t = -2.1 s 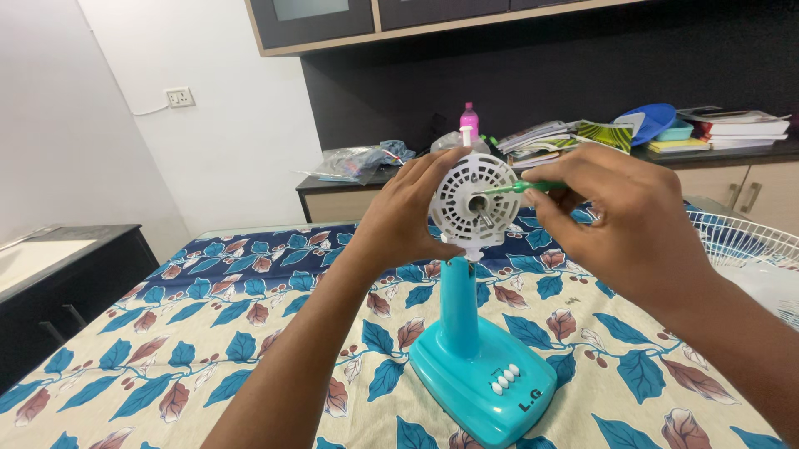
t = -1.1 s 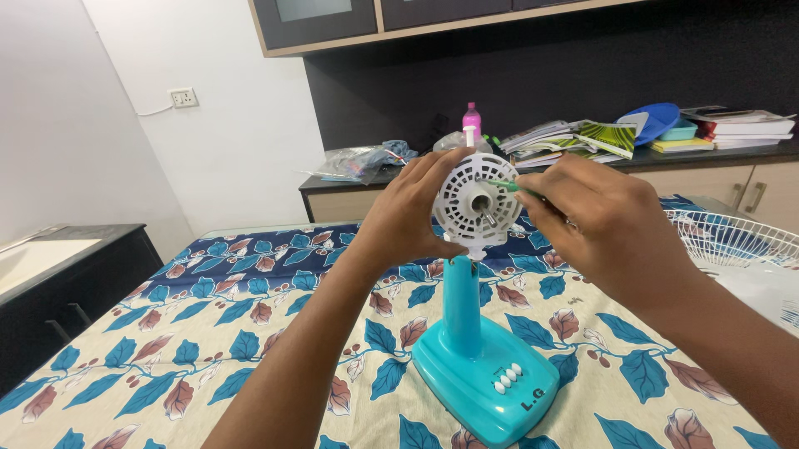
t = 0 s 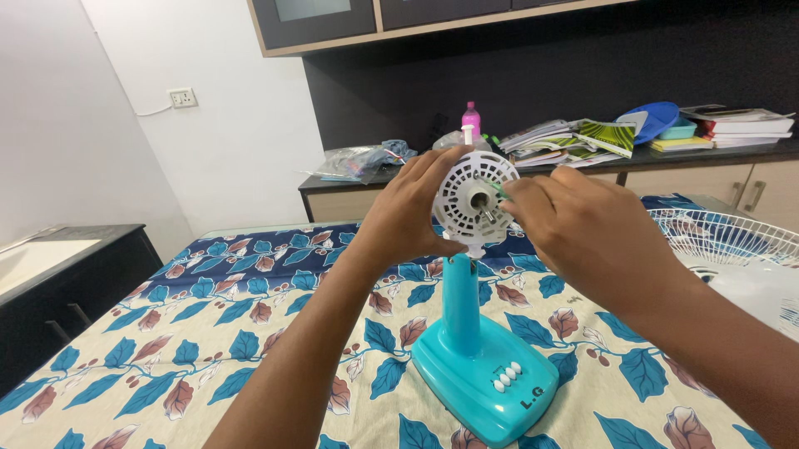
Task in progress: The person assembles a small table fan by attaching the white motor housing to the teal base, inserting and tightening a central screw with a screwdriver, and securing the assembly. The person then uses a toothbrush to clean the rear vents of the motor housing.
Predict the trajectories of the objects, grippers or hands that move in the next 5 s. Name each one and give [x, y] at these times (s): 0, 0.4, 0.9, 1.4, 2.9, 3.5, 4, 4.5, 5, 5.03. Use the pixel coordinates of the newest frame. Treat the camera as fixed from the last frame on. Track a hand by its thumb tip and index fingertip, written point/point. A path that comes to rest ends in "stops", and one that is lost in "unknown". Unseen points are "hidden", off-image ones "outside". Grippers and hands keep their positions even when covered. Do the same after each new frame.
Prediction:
green screwdriver: [507, 195] [510, 186] [507, 187] [508, 182] [570, 192] [599, 353] [590, 348] stops
right hand: [514, 222]/[523, 191] [508, 215]/[522, 178] [506, 213]/[510, 181] [533, 213]/[515, 182] [555, 191]/[551, 180] [591, 329]/[592, 327] [579, 307]/[575, 305] [565, 313]/[565, 312] [564, 308]/[553, 298] [564, 310]/[553, 299]

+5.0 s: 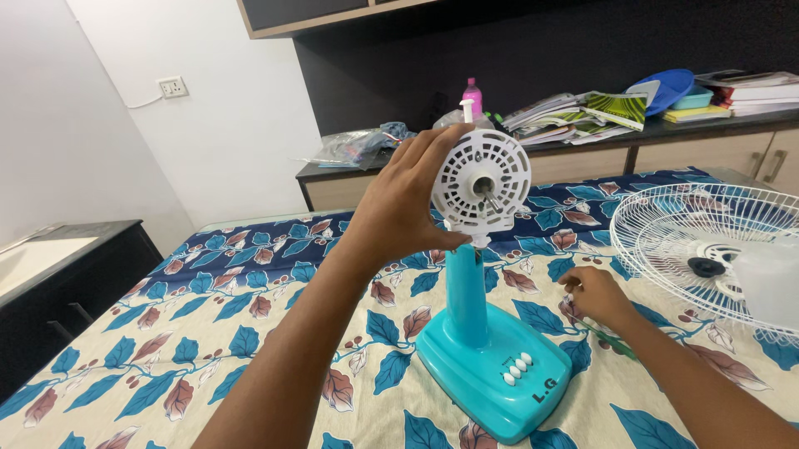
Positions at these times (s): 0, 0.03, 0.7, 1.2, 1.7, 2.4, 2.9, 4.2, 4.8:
small metal screw: hidden hidden hidden hidden [542, 275] [518, 194] [496, 190] hidden hidden
right hand: [572, 291]/[560, 281] [572, 293]/[561, 282] [565, 308]/[567, 304] [565, 308]/[566, 307] [547, 280]/[542, 280] [522, 209]/[523, 191] [503, 193]/[506, 182] [494, 182]/[493, 145] [495, 185]/[497, 149]

